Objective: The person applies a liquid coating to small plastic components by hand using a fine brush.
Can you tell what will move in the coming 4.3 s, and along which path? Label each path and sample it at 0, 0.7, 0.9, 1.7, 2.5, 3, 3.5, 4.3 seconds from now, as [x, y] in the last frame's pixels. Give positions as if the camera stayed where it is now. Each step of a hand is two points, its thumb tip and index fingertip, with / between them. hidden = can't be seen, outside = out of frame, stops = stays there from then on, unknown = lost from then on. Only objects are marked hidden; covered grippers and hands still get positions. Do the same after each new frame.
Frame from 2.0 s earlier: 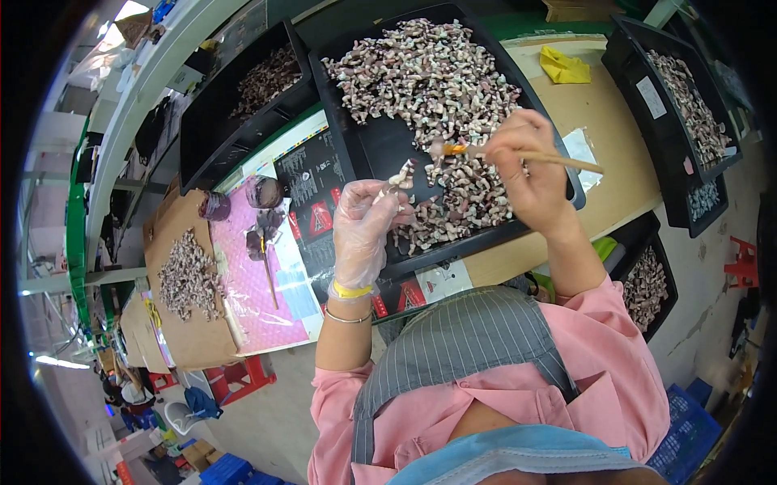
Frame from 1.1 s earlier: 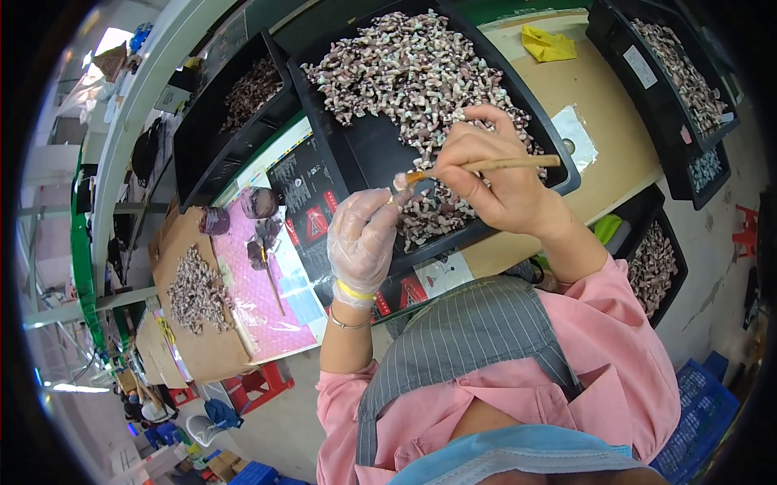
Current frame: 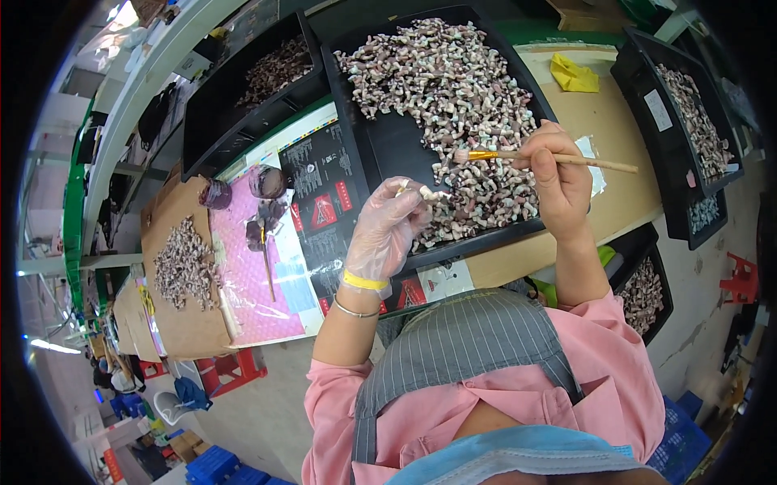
wooden-handled paintbrush: [546, 158] [515, 194] [525, 194] [551, 285] [552, 286] [466, 261] [403, 190] [348, 208]
small white and mauve plastic piece: [429, 194] [412, 181] [426, 192] [442, 260] [403, 266] [388, 221] [358, 174] [326, 183]
left hand: [409, 196]/[412, 186] [413, 191]/[405, 174] [418, 199]/[407, 185] [434, 266]/[424, 273] [405, 274]/[393, 265] [386, 237]/[385, 219] [345, 183]/[363, 179] [320, 198]/[315, 198]
right hand: [532, 152]/[524, 153] [489, 190]/[487, 188] [497, 192]/[500, 191] [525, 287]/[523, 280] [525, 282]/[525, 282] [438, 259]/[444, 251] [377, 184]/[383, 179] [324, 200]/[324, 194]

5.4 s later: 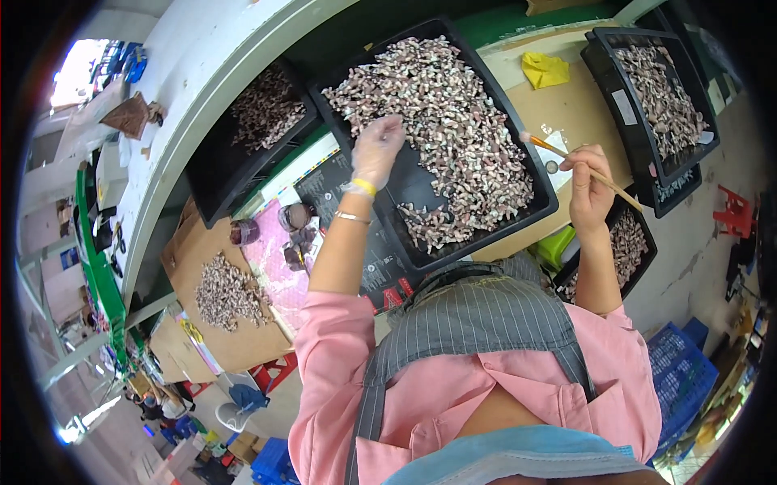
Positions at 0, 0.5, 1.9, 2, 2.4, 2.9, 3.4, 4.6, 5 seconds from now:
wooden-handled paintbrush: [582, 167] [567, 166] [522, 207] [513, 212] [500, 206] [518, 187] [506, 189] [467, 252] [451, 267]
small white and mauve plastic piece: hidden [405, 135] [413, 216] [414, 217] [415, 216] [421, 217] [423, 218] [397, 239] [393, 252]
left hand: [402, 132]/[397, 120] [400, 148]/[393, 144] [402, 231]/[397, 214] [402, 232]/[398, 214] [402, 237]/[400, 219] [406, 237]/[409, 221] [409, 236]/[414, 222] [405, 261]/[401, 230] [395, 269]/[401, 255]
right hand: [574, 161]/[571, 158] [555, 165]/[552, 160] [498, 217]/[494, 209] [487, 223]/[484, 216] [482, 210]/[480, 209] [494, 193]/[492, 190] [479, 191]/[483, 191] [445, 260]/[445, 252] [428, 270]/[430, 261]

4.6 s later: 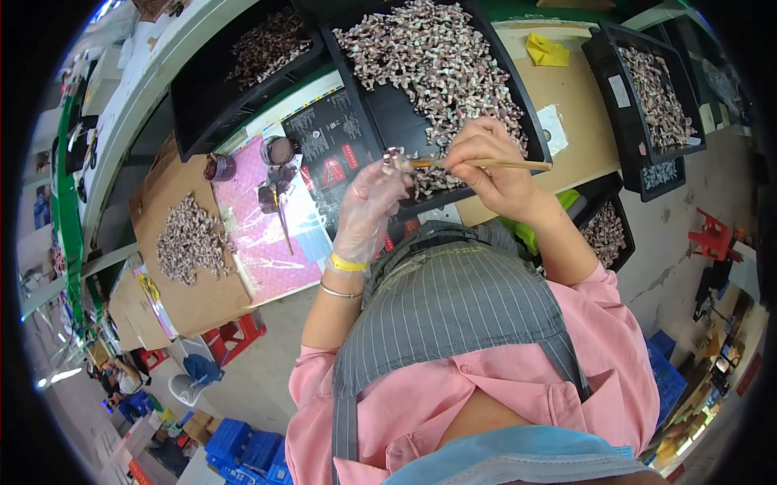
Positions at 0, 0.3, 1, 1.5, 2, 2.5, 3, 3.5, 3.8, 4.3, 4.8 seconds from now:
wooden-handled paintbrush: [476, 162] [459, 174] [459, 146] [458, 144] [458, 138] [447, 146] [460, 128] [475, 129] [567, 212] [527, 160] [514, 80]
small white and mauve plastic piece: [393, 160] [387, 174] [393, 177] [393, 177] [389, 178] [386, 182] [385, 172] [342, 126] hidden hidden hidden
left hand: [400, 182]/[397, 155] [388, 190]/[394, 181] [393, 193]/[392, 184] [392, 194]/[390, 187] [371, 204]/[377, 190] [371, 203]/[374, 194] [369, 198]/[371, 187] [324, 147]/[328, 138] [259, 69]/[258, 61] [363, 55]/[358, 52] [395, 111]/[388, 101]
right hand: [451, 170]/[452, 162] [433, 176]/[436, 167] [428, 155]/[432, 152] [432, 146]/[438, 146] [430, 149]/[435, 150] [423, 150]/[427, 153] [428, 138]/[432, 141] [456, 131]/[458, 131] [556, 203]/[554, 204] [512, 151]/[512, 149] [499, 78]/[495, 80]

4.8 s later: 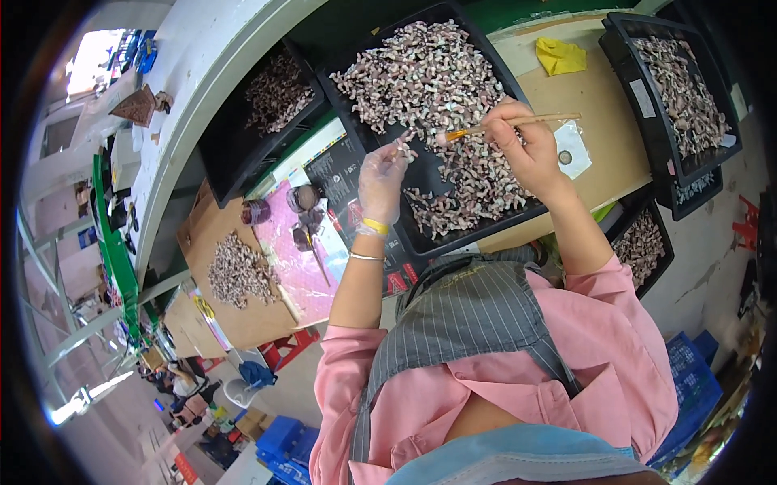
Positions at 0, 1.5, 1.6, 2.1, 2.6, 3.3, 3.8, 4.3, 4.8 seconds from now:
wooden-handled paintbrush: [507, 124] [444, 175] [433, 189] [449, 167] [433, 192] [426, 210] [449, 188] [458, 193] [432, 213]
small white and mauve plastic piece: [407, 148] [389, 221] [388, 225] [390, 226] [393, 238] [381, 238] [396, 249] [394, 229] [392, 221]
left hand: [404, 156]/[398, 144] [389, 244]/[355, 203] [389, 245]/[355, 204] [378, 240]/[372, 230] [376, 253]/[377, 247] [365, 251]/[365, 248] [374, 244]/[376, 235] [400, 236]/[378, 198] [391, 236]/[392, 207]
right hand: [489, 125]/[488, 127] [420, 191]/[423, 192] [408, 207]/[412, 204] [422, 181]/[427, 176] [402, 209]/[409, 206] [398, 229]/[405, 224] [426, 197]/[428, 194] [440, 197]/[439, 196] [410, 224]/[414, 220]

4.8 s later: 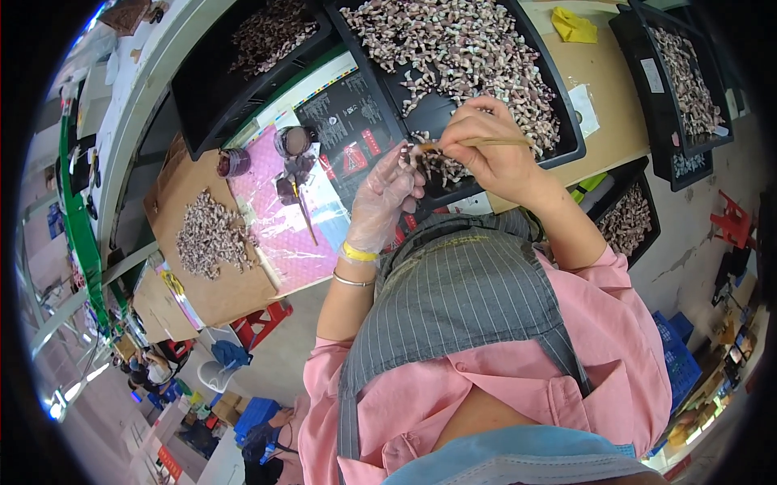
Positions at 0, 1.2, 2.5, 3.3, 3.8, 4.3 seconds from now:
wooden-handled paintbrush: [471, 142] [467, 125] [469, 130] [472, 126] [556, 109] [551, 95]
small white and mauve plastic piece: [408, 158] [403, 171] [408, 175] [396, 165] [256, 51] hidden
left hand: [410, 173]/[406, 144] [405, 190]/[397, 179] [400, 195]/[401, 189] [398, 178]/[389, 175] [268, 60]/[256, 56] [377, 51]/[380, 49]
right hand: [444, 153]/[448, 150] [450, 130]/[456, 128] [444, 147]/[448, 147] [449, 133]/[448, 133] [543, 104]/[541, 104] [535, 90]/[535, 90]

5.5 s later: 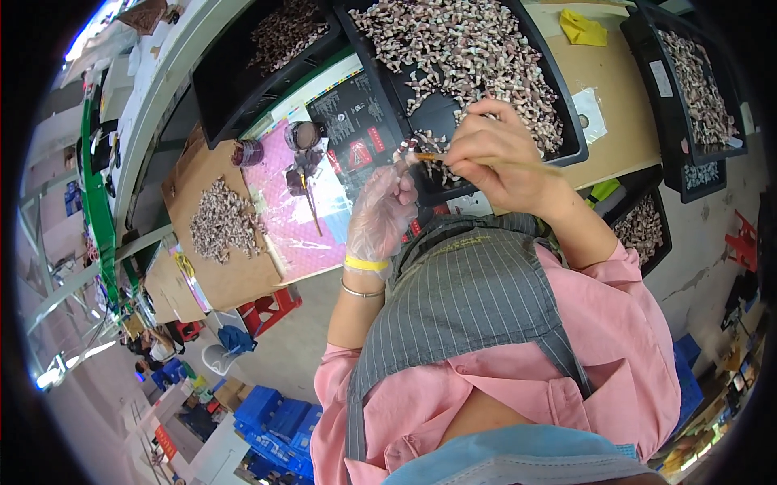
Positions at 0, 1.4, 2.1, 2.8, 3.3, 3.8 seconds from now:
wooden-handled paintbrush: [482, 160] [498, 107] [491, 111] [474, 117] [478, 120] [501, 118]
left hand: [386, 171]/[392, 178] [404, 178]/[397, 164] [402, 186]/[403, 175] [404, 191]/[410, 177] [413, 183]/[405, 176] [411, 172]/[394, 151]
right hand: [452, 160]/[455, 154] [469, 118]/[469, 117] [464, 120]/[465, 120] [448, 127]/[452, 128] [453, 132]/[456, 132] [473, 127]/[470, 127]

